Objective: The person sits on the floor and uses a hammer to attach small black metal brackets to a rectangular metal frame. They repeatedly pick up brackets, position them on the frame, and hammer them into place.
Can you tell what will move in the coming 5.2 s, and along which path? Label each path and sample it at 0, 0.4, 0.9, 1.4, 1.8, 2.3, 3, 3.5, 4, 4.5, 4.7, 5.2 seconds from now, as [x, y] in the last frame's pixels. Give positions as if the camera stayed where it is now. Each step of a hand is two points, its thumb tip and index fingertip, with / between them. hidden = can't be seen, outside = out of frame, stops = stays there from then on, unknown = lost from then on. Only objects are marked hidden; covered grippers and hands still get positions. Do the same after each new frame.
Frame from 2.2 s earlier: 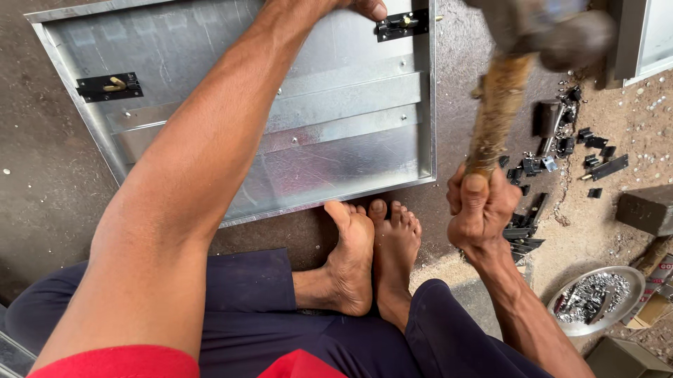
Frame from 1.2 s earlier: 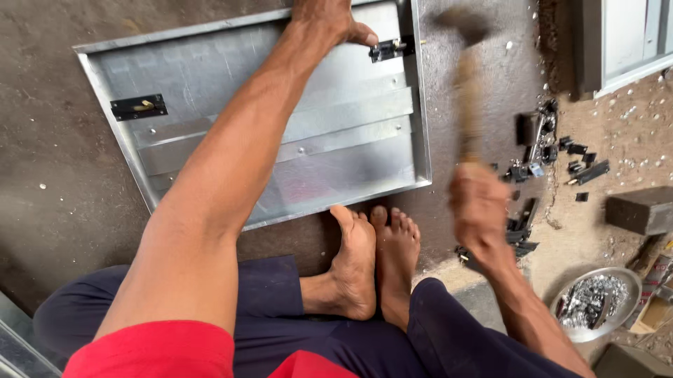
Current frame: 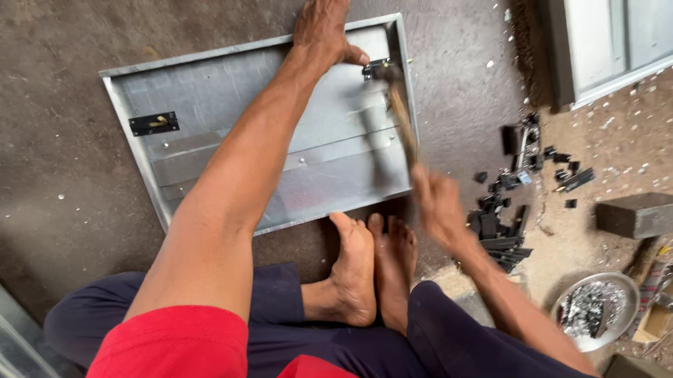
wooden-handled hammer: [400, 116] [472, 149] [443, 149] stops
rectangular metal frame panel: [268, 134] [268, 134] [260, 135] hidden outside outside hidden hidden hidden hidden hidden hidden
rectangular metal frame panel: [620, 44] [620, 44] [620, 44] [620, 44] [620, 44] outside [224, 97] stops
black latch bracket with brass pin: hidden hidden hidden hidden hidden hidden hidden hidden hidden hidden [505, 207] [466, 196]
left hand: [363, 60]/outside [381, 49]/[359, 24] [154, 162]/[116, 170] outside outside [223, 36]/[224, 21] [250, 182]/[260, 194] [332, 160]/[321, 147] [455, 210]/[451, 200] [475, 214]/[470, 207] [476, 215]/[472, 209] [481, 202]/[475, 189]
right hand: [427, 176]/[428, 203] [481, 191]/[485, 206] [371, 201]/[370, 177] outside outside outside/[540, 5] [318, 189]/[302, 158] [512, 202]/[519, 206] [505, 208]/[511, 206] [508, 221]/[512, 213] [510, 212]/[514, 204] [490, 200]/[488, 190]

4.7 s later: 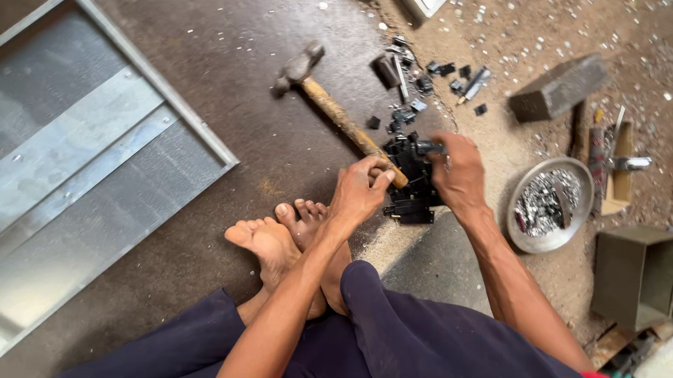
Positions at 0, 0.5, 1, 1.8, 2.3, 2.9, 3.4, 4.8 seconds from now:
wooden-handled hammer: [339, 116] [339, 116] [339, 116] [339, 116] [339, 116] [339, 116] [329, 117] [367, 179]
black latch bracket with brass pin: [429, 148] [366, 159] [174, 175] [178, 166] [179, 160] [184, 154] [196, 142] [184, 147]
left hand: [389, 173]/[387, 167] [376, 160]/[373, 148] [181, 180]/[149, 168] [189, 172]/[177, 155] [195, 168]/[180, 157] [200, 159]/[188, 150] [209, 149]/[197, 142] [288, 127]/[299, 117]
right hand: [436, 151]/[435, 141] [392, 152]/[388, 143] [378, 111]/[382, 112] [232, 173]/[230, 164] [224, 134]/[215, 132] [215, 150]/[225, 145] [332, 153]/[347, 132] [380, 219]/[388, 226]

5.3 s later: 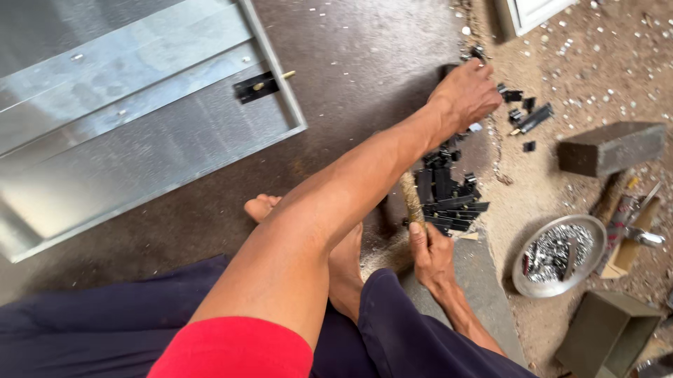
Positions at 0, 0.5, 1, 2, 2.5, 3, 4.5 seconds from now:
wooden-handled hammer: [411, 194] [394, 173] [562, 143] [401, 165] [401, 165] [390, 164] [426, 172]
thin silver punch rod: [363, 63] [236, 30] [268, 65] [356, 82] [320, 27] [320, 27] [359, 35]
thick dark cylindrical punch: [448, 71] [448, 71] [448, 71] [459, 73] [313, 95] [284, 58] [411, 200]
left hand: [469, 111]/[463, 104] [258, 39]/[266, 29] [276, 69]/[279, 51] [357, 85]/[352, 78] [315, 109]/[325, 99] [265, 68]/[270, 50] [290, 116]/[255, 76]
right hand: [414, 225]/[415, 242] [412, 215]/[415, 233] [459, 191]/[437, 191] [458, 103]/[472, 106] [395, 179]/[415, 157] [409, 206]/[410, 216] [376, 47]/[377, 20]

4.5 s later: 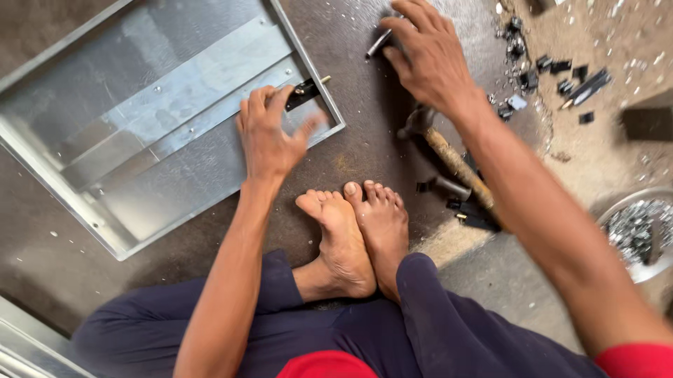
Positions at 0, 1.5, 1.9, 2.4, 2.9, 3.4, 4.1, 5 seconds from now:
wooden-handled hammer: [452, 163] [422, 154] [447, 160] [373, 120] [365, 119] [355, 120] [457, 60] [411, 79]
rectangular metal frame panel: [163, 110] [160, 145] [109, 203] [167, 154] [148, 151] [134, 147] [101, 136] [101, 136]
thin silver punch rod: [380, 42] [409, 122] stops
left hand: [321, 123]/[289, 92] [292, 144]/[277, 139] [297, 140]/[275, 133] [300, 139]/[294, 134] [300, 139]/[296, 134] [306, 137]/[299, 136] [289, 68]/[269, 65] [297, 59]/[271, 56]
right hand: [395, 54]/[393, 30] [407, 173]/[417, 152] [462, 203]/[479, 199] [396, 177]/[398, 182] [380, 168]/[392, 185] [375, 160]/[386, 177] [414, 150]/[406, 168] [419, 132]/[428, 145]

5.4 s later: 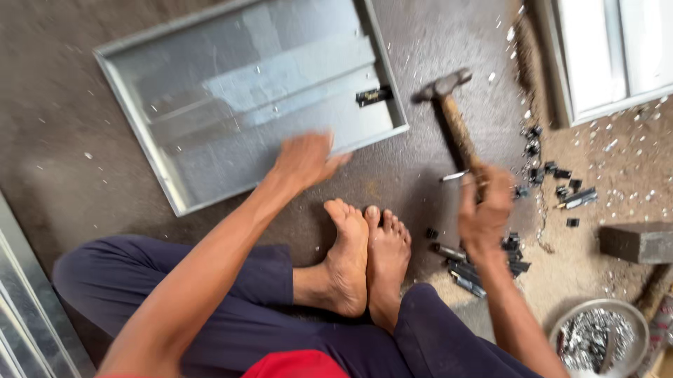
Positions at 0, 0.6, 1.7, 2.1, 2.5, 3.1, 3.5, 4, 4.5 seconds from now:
wooden-handled hammer: [456, 128] [467, 149] [467, 149] [467, 149] [467, 149] [467, 149] [467, 149] [467, 149] [457, 125]
rectangular metal frame panel: [252, 94] [169, 59] [271, 137] [265, 119] stops
black latch bracket with brass pin: hidden hidden [526, 238] [482, 154] [361, 81] [372, 48] [364, 43] [372, 38] [370, 51]
left hand: [349, 149]/[328, 145] [187, 141]/[163, 57] [381, 204]/[378, 196] [396, 158]/[396, 146] [312, 114]/[310, 84] [346, 93]/[345, 82] [345, 94]/[341, 84] [357, 86]/[352, 76] [355, 87]/[352, 80]
right hand: [464, 176]/[474, 165] [384, 155]/[392, 133] [496, 241]/[503, 236] [491, 194]/[486, 193] [534, 128]/[535, 128] [393, 79]/[387, 73] [362, 102]/[376, 102] [415, 123]/[426, 110] [462, 174]/[460, 177]

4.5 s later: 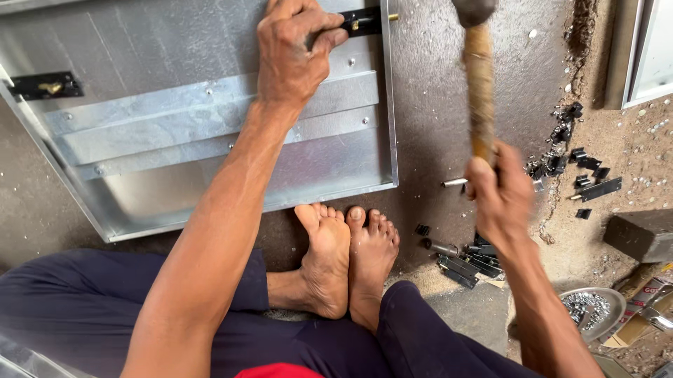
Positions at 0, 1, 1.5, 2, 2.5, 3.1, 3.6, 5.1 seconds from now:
wooden-handled hammer: [478, 84] [611, 101] [614, 123] [606, 81] [472, 73] [524, 130] [505, 142] [525, 33]
black latch bracket with brass pin: [355, 23] [396, 49] stops
thin silver punch rod: [456, 183] [456, 183] [422, 98] outside outside [481, 128] stops
thick dark cylindrical punch: [441, 248] [441, 248] [441, 248] [441, 248] [441, 248] hidden hidden outside
left hand: [342, 34]/[338, 24] [403, 104]/[412, 88] [457, 85]/[455, 66] outside [371, 0]/outside [420, 233]/[433, 222] [440, 237]/[452, 229] outside
right hand: [477, 161]/[472, 159] [575, 166]/[543, 186] [569, 202]/[538, 218] [553, 185]/[517, 202] [490, 169]/[480, 186] [518, 198]/[501, 224] [509, 204]/[499, 232] [496, 155]/[478, 173]

